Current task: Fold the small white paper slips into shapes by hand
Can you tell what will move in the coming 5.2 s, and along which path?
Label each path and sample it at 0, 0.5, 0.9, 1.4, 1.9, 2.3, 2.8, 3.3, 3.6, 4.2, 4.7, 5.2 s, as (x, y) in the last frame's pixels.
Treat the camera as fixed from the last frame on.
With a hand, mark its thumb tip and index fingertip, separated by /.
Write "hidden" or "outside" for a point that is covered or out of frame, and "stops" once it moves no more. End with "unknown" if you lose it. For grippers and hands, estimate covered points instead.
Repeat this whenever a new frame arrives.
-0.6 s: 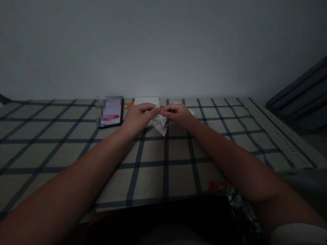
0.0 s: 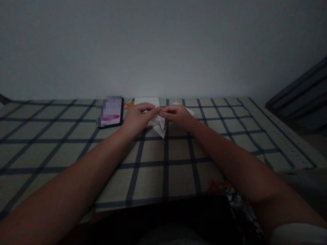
folded white origami paper: (159, 122) (159, 123) (160, 122) (160, 119) (161, 113) (160, 112) (160, 113) (158, 112) (157, 111) (162, 107) stops
right hand: (158, 114)/(160, 118) (158, 116)/(161, 118) (159, 114)/(161, 118) (160, 112)/(162, 115) (162, 108)/(162, 110) (163, 111)/(160, 110) (162, 110)/(166, 116) (161, 112)/(161, 113) (162, 111)/(160, 109) (164, 106)/(164, 106) (164, 106)/(165, 107) (164, 106)/(167, 109)

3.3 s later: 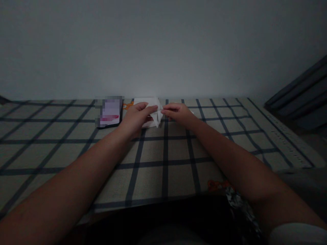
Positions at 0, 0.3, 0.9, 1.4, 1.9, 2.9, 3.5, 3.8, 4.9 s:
folded white origami paper: (158, 112) (157, 112) (161, 107) (162, 107) (162, 108) (161, 111) (161, 110) (161, 109) (166, 111)
left hand: (160, 107)/(158, 109) (159, 106)/(158, 107) (156, 100)/(159, 105) (158, 100)/(160, 107) (160, 104)/(162, 109) (163, 109)/(158, 112) (161, 106)/(159, 113) (160, 105)/(160, 111) (165, 111)/(165, 113)
right hand: (160, 112)/(161, 113) (161, 111)/(160, 109) (163, 106)/(164, 106) (163, 106)/(164, 108) (163, 106)/(166, 109) (160, 109)/(165, 111) (161, 109)/(165, 111) (161, 108)/(165, 110) (162, 109)/(170, 111)

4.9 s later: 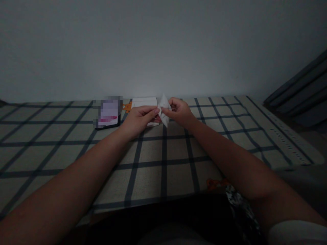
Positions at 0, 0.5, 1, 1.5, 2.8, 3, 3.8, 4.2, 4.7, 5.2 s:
left hand: (162, 110)/(163, 113) (166, 114)/(164, 112) (167, 117)/(161, 117) (161, 109)/(158, 113) (164, 113)/(161, 113) (162, 112)/(162, 111) (161, 112)/(162, 108) (158, 111)/(160, 106) (161, 113)/(159, 105) (162, 113)/(159, 110)
right hand: (160, 109)/(168, 111) (159, 115)/(165, 109) (158, 117)/(163, 112) (160, 108)/(165, 110) (158, 111)/(162, 112) (159, 108)/(162, 109) (159, 108)/(163, 109) (159, 107)/(163, 109) (158, 112)/(160, 110) (159, 112)/(161, 112)

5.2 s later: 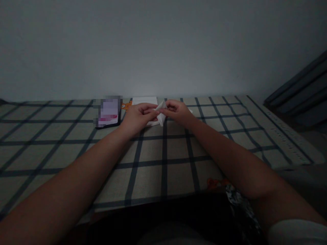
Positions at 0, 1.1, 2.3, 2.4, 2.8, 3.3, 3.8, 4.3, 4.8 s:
left hand: (163, 112)/(160, 109) (161, 111)/(157, 113) (160, 110)/(156, 110) (160, 111)/(156, 111) (163, 113)/(158, 115) (163, 117)/(158, 118) (162, 119)/(157, 120) stops
right hand: (159, 111)/(162, 111) (160, 108)/(163, 112) (159, 110)/(163, 111) (159, 111)/(163, 111) (159, 110)/(163, 113) (160, 108)/(162, 111) (159, 109)/(160, 113) (161, 107)/(163, 111) (162, 105)/(165, 112)

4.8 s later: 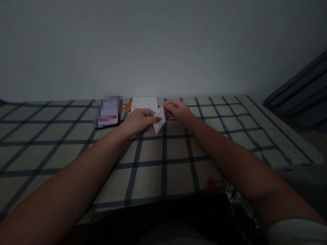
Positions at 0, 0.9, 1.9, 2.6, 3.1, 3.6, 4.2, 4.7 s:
folded white origami paper: (159, 119) (159, 120) (158, 124) (159, 111) stops
left hand: (163, 120)/(158, 121) (158, 110)/(159, 115) (161, 113)/(159, 118) (160, 110)/(156, 107) (160, 110)/(156, 108) (159, 109)/(157, 106) (160, 113)/(157, 101) (161, 114)/(159, 101)
right hand: (161, 105)/(165, 112) (161, 108)/(162, 111) (159, 109)/(162, 112) (162, 102)/(163, 101) (159, 107)/(163, 107) (158, 110)/(163, 109) (157, 110)/(163, 110) (159, 107)/(166, 107)

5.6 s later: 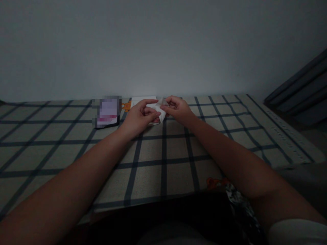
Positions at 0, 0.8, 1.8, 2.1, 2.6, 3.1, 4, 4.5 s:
left hand: (162, 115)/(158, 103) (161, 110)/(153, 110) (162, 111)/(153, 112) (162, 110)/(155, 109) (162, 115)/(158, 104) stops
right hand: (159, 107)/(163, 106) (159, 108)/(161, 110) (159, 109)/(163, 113) (157, 111)/(162, 112) (159, 108)/(165, 108) stops

